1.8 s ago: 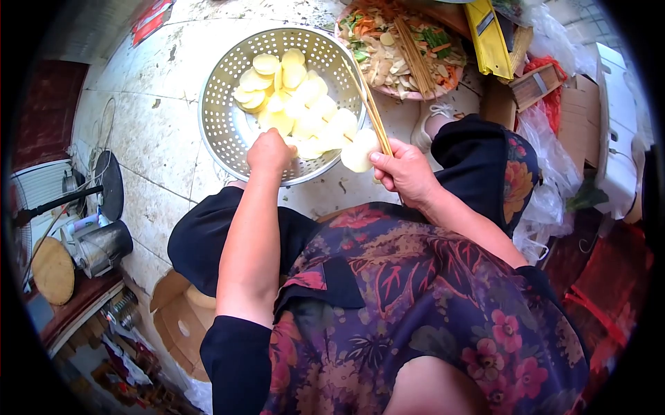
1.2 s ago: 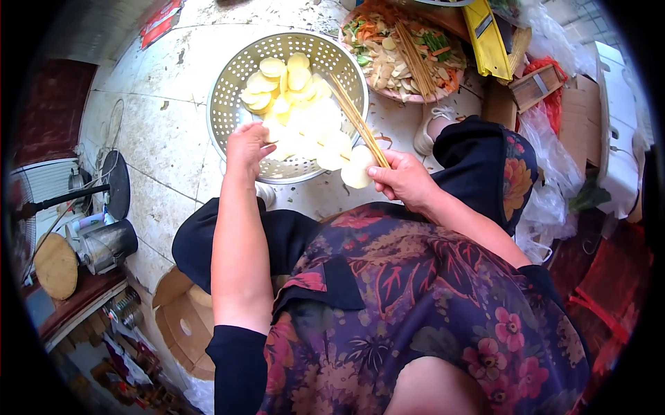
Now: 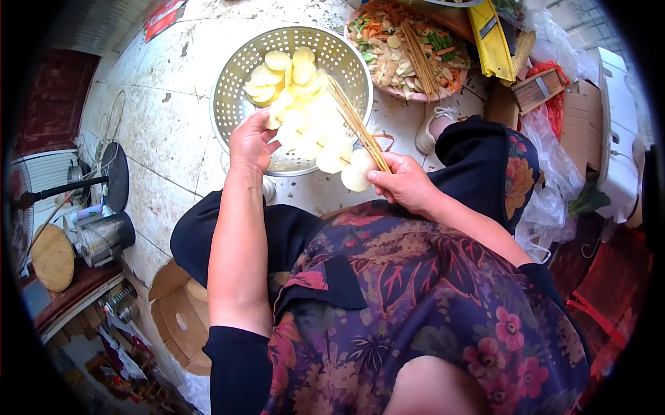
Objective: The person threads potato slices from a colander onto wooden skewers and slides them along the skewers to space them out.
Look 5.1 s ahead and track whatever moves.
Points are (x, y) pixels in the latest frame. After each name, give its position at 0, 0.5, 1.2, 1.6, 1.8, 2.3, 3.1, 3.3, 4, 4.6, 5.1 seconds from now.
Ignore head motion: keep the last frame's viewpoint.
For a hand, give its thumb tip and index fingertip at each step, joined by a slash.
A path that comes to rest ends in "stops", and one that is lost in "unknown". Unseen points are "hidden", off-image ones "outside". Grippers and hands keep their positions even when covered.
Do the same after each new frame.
wooden skewer loaded with potato slices: (317, 143) (317, 143) (318, 136) (321, 131) (322, 134) (321, 136) (317, 141) (319, 133) (355, 79) (338, 68) (338, 69)
bundle of wooden skewers: (361, 131) (360, 130) (360, 125) (364, 117) (363, 126) (363, 128) (360, 129) (364, 120) (394, 69) (373, 57) (372, 43)
round potato slice: (274, 117) (282, 121) (286, 108) (293, 110) (295, 114) (292, 119) (289, 129) (292, 120) (330, 67) (311, 62) (316, 63)
left hand: (264, 112)/(271, 108) (275, 116)/(281, 117) (292, 117)/(285, 106) (306, 121)/(306, 114) (310, 126)/(311, 122) (330, 142)/(315, 122) (286, 129)/(302, 124) (287, 124)/(298, 126) (270, 118)/(271, 113) (271, 118)/(271, 114) (326, 115)/(306, 108)
right hand: (367, 174)/(363, 172) (367, 173)/(363, 172) (364, 168)/(358, 164) (366, 161)/(361, 159) (365, 165)/(359, 161) (365, 167)/(360, 165) (363, 169)/(360, 168) (366, 157)/(364, 159) (388, 100)/(392, 104) (373, 80)/(375, 82) (382, 65)/(382, 76)

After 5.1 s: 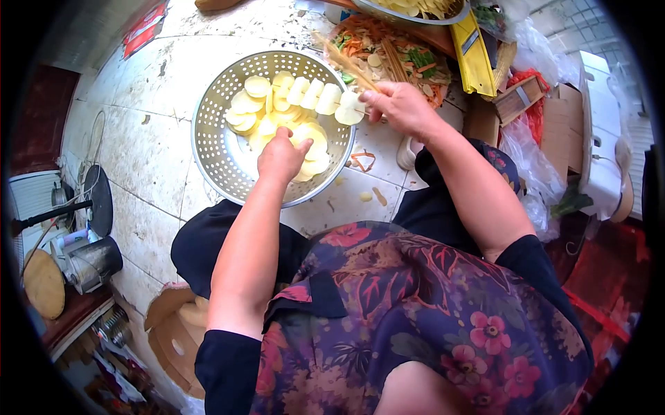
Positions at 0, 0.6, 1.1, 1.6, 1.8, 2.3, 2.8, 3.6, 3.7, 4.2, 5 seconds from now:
bundle of wooden skewers: (355, 72) (322, 122) (325, 127) (322, 127) (319, 127) (317, 123) (319, 121) (345, 90) (347, 88) (337, 93) (312, 122)
single wooden skewer: hidden hidden (303, 141) (300, 141) (298, 141) (297, 137) (287, 132) (310, 94) (312, 92) (304, 102) (278, 140)
round potato slice: hidden hidden (257, 123) (265, 126) (268, 128) (283, 128) (254, 118) (330, 121) (331, 120) (330, 127) (319, 157)
round potato slice: hidden hidden hidden hidden hidden hidden hidden hidden hidden (284, 162) (213, 123)
left hand: (308, 144)/(288, 137) (293, 136)/(287, 132) (244, 118)/(246, 112) (250, 118)/(254, 112) (254, 118)/(259, 113) (275, 118)/(276, 121) (244, 109)/(249, 109) (309, 141)/(300, 125) (306, 143)/(299, 131) (284, 160)/(275, 157) (205, 119)/(208, 110)
right hand: (366, 96)/(366, 105) (345, 142)/(339, 148) (330, 158)/(328, 152) (329, 158)/(328, 153) (325, 159)/(325, 154) (323, 158)/(322, 152) (326, 152)/(326, 155) (341, 118)/(339, 125) (342, 117)/(340, 124) (336, 128)/(334, 133) (326, 157)/(323, 160)

